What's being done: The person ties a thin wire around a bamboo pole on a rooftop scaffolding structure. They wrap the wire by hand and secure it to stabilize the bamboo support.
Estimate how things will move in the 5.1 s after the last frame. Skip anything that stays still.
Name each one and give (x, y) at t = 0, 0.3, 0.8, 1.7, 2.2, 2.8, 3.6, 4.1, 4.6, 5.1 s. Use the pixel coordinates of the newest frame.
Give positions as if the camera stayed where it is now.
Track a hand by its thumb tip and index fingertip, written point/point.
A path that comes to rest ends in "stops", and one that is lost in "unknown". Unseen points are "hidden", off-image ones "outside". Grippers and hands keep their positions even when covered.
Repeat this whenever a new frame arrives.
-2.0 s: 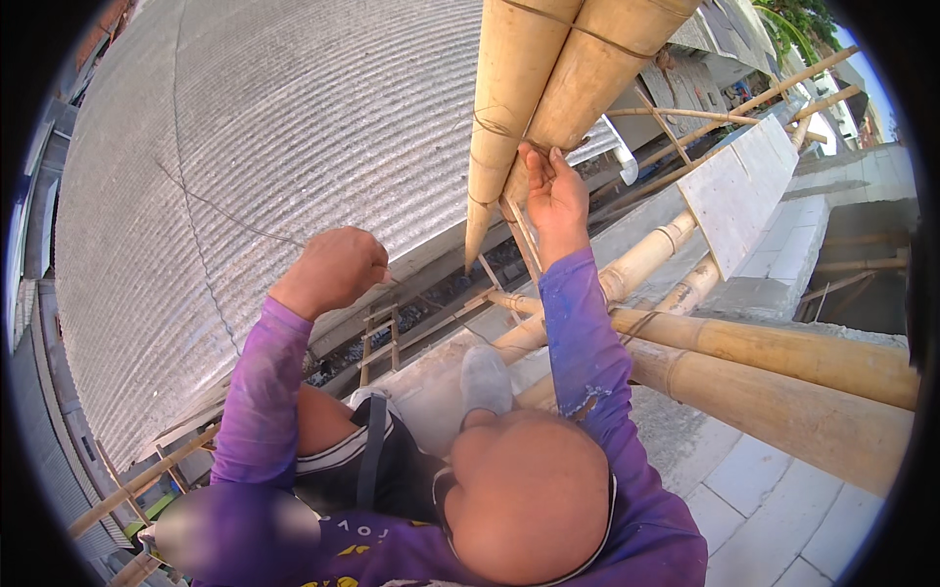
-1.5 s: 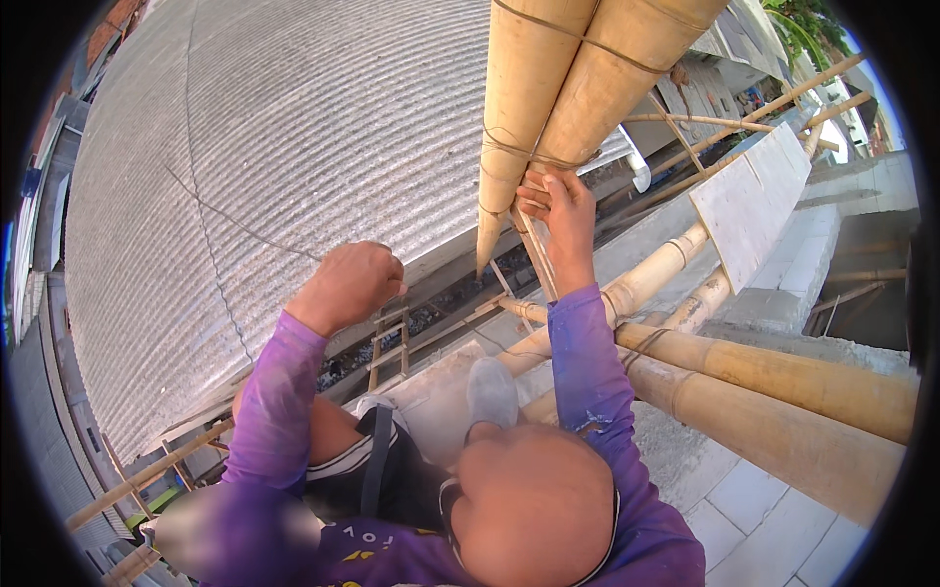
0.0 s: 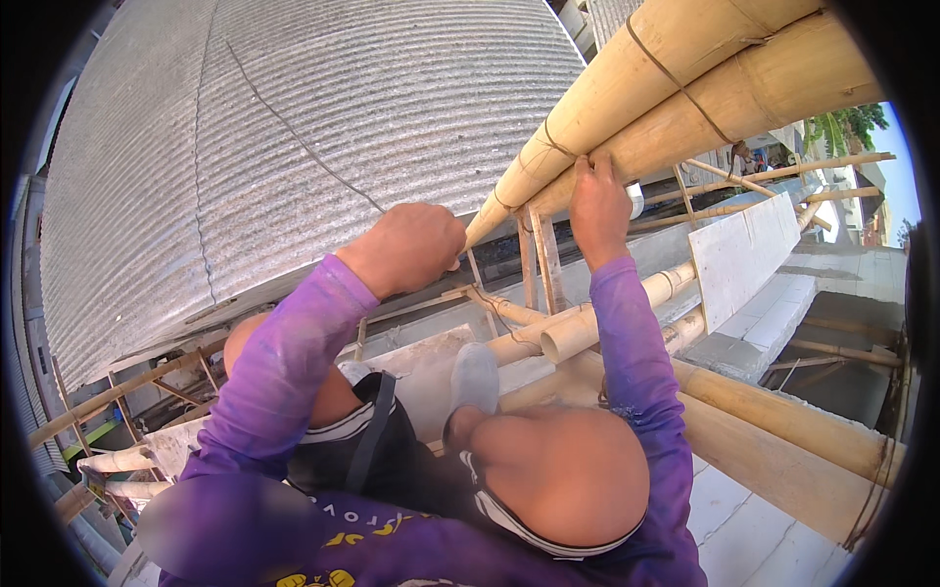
thin metal tie wire: (378, 207) (381, 213) (387, 212) (414, 226) (387, 217) (393, 213) (408, 207) (410, 206) (405, 209) (441, 239)
left hand: (450, 261)/(436, 255) (448, 264)/(435, 256) (446, 257)/(444, 252) (477, 281)/(470, 274) (456, 263)/(447, 261) (462, 268)/(451, 256) (472, 257)/(467, 246) (468, 251)/(465, 246) (464, 248)/(460, 248) (434, 236)/(424, 231)
right hand: (583, 185)/(587, 158) (583, 200)/(588, 162) (587, 193)/(589, 161) (587, 181)/(593, 158) (594, 166)/(596, 157) (562, 151)/(561, 142) (539, 127)/(545, 127) (544, 133)/(547, 137) (538, 122)/(541, 116) (467, 258)/(460, 242)

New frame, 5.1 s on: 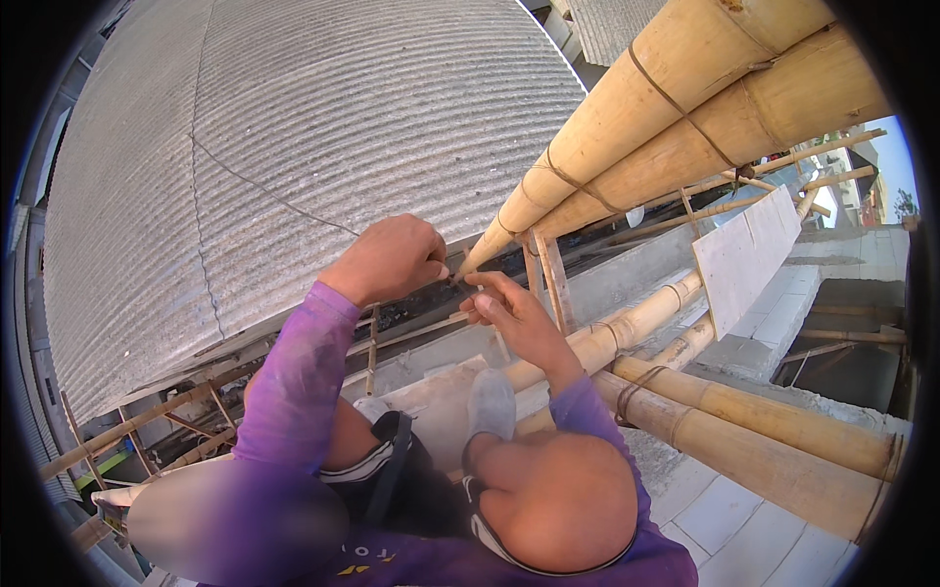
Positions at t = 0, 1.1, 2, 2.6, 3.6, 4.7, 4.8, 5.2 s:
thin metal tie wire: (449, 276) (615, 305) (612, 244) (610, 211) (545, 235) (571, 227) (572, 223) (556, 225)
left hand: (442, 274)/(431, 269) (434, 294)/(431, 272) (430, 206)/(430, 189) (498, 147)/(504, 121) (522, 227)/(532, 230) (577, 228)/(580, 231) (580, 228)/(584, 231) (556, 234)/(558, 235)
right hand: (476, 293)/(468, 276) (635, 402)/(634, 381) (618, 268)/(616, 251) (613, 205)/(608, 192) (598, 232)/(594, 218) (595, 242)/(599, 231) (599, 237)/(601, 228) (592, 239)/(594, 230)

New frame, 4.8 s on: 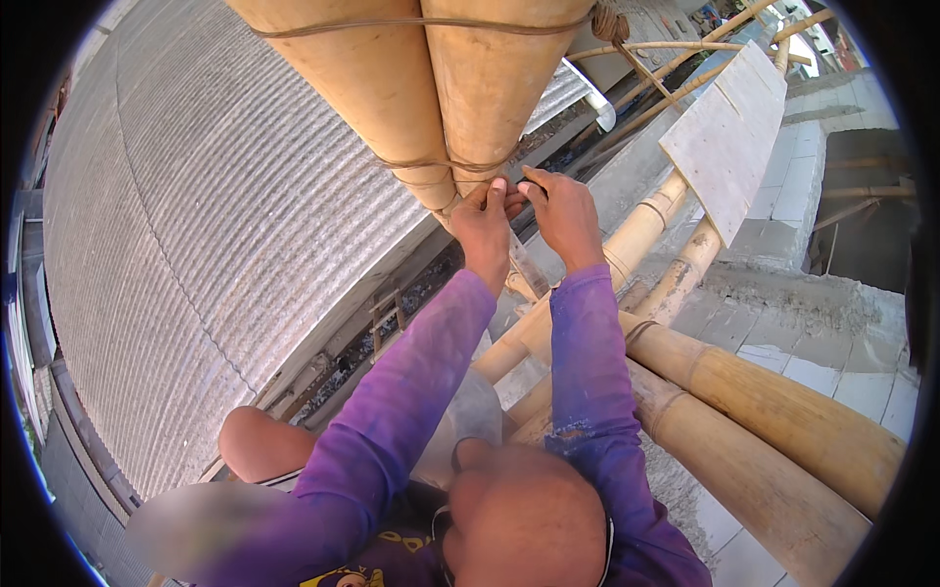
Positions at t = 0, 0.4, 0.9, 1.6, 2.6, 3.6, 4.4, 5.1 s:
thin metal tie wire: (489, 179) (476, 186) (453, 196) (472, 198) (477, 193) (485, 198) stops
left hand: (499, 182)/(510, 181) (480, 196)/(488, 193) (398, 183)/(402, 181) (450, 220)/(456, 218) (446, 217)/(454, 216) (530, 216)/(546, 212) (546, 203)/(560, 198) (528, 211)/(536, 206)
right hand: (526, 184)/(529, 170) (523, 186)/(524, 174) (512, 191)/(513, 179) (516, 186)/(513, 183) (517, 183)/(514, 180) (533, 186)/(525, 183) stops

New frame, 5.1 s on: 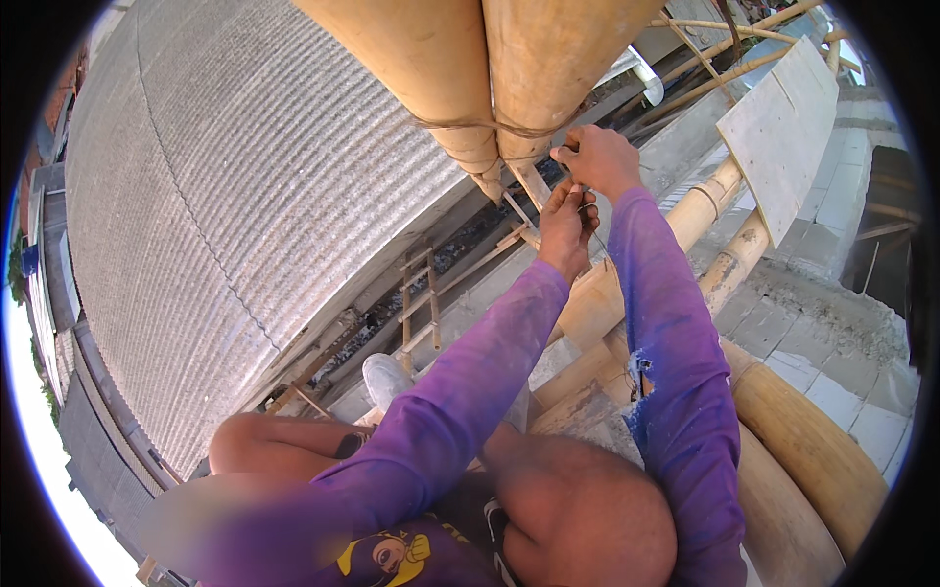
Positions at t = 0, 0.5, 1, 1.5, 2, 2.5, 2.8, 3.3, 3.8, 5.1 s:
left hand: (575, 183)/(582, 177) (565, 173)/(573, 169) (565, 159)/(577, 155) (539, 166)/(553, 167) (520, 161)/(540, 160) (528, 163)/(543, 160) (521, 161)/(533, 163) (536, 161)/(546, 160) (521, 162)/(529, 161) (527, 161)/(536, 162)
right hand: (561, 153)/(572, 151) (564, 145)/(572, 146) (569, 142)/(575, 137) (567, 140)/(578, 136) (568, 144)/(573, 143) (565, 145)/(566, 140) (566, 146)/(566, 141) (566, 142)/(565, 139) (561, 138)/(562, 134) (539, 157)/(535, 157)

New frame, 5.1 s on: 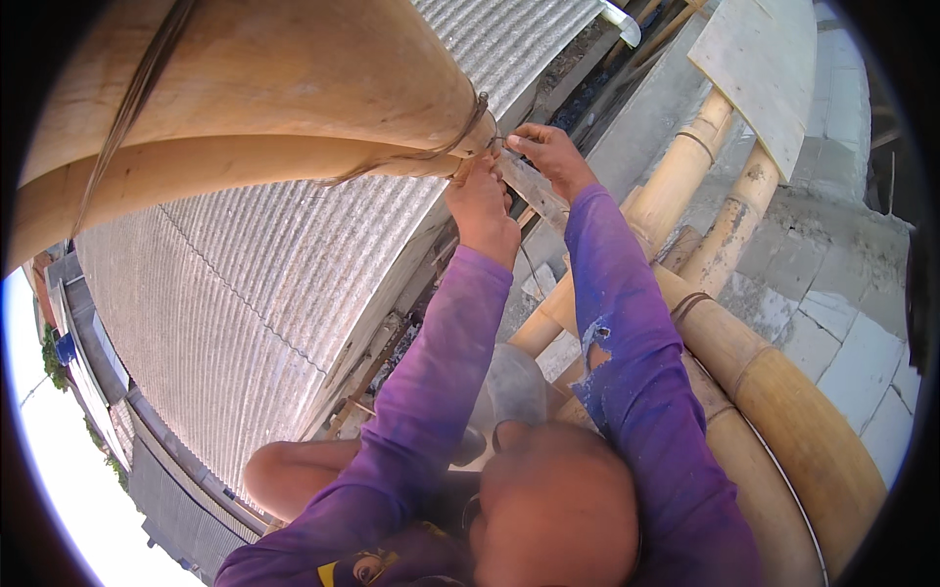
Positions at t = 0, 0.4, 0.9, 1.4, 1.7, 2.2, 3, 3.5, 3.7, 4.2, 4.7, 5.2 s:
thin metal tie wire: (495, 145) (496, 153) (490, 154) (476, 157) (479, 156) (502, 132) (511, 145) (506, 152) (509, 148) (495, 128) (495, 140) (495, 140)
left hand: (488, 153)/(499, 151) (540, 138)/(539, 134) (481, 182)/(488, 169) (507, 161)/(520, 152) (515, 146)/(531, 134) (507, 139)/(513, 132) (503, 129)/(512, 146) (496, 170)/(508, 163) (489, 193)/(501, 186) (445, 237)/(449, 224) (406, 261)/(409, 228) (426, 255)/(434, 221)
right hand: (509, 141)/(507, 140) (500, 145)/(489, 143) (471, 185)/(473, 179) (491, 156)/(497, 161) (501, 150)/(503, 145) (524, 122)/(529, 122) (528, 154)/(530, 153) (526, 128)/(521, 146) (529, 122)/(523, 137) (518, 117)/(538, 111) (538, 407)/(527, 394) (680, 329)/(689, 317)

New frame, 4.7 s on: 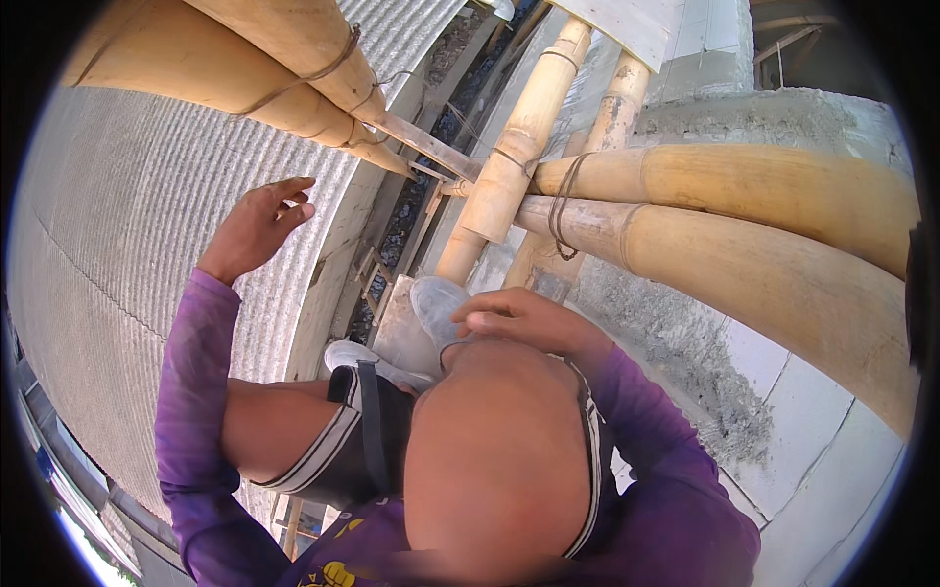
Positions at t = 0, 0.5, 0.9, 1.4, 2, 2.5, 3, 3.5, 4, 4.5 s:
metal pincers with orange and black handles: hidden hidden hidden (823, 371) (579, 145) (410, 193) (460, 84) outside outside outside
left hand: (312, 209)/(311, 185) (330, 207)/(333, 179) (302, 207)/(301, 181) (303, 209)/(299, 183) (332, 187)/(329, 154) (413, 177)/(464, 166) (345, 159)/(317, 93) (268, 132)/(156, 85) (279, 113)/(157, 85) (242, 116)/(152, 89)
right hand: (471, 317)/(460, 317) (595, 226)/(600, 214) (639, 225)/(639, 224) (806, 344)/(806, 318) (611, 239)/(586, 229) (421, 289)/(403, 236) (452, 126)/(451, 111) (482, 32)/(494, 24) outside outside

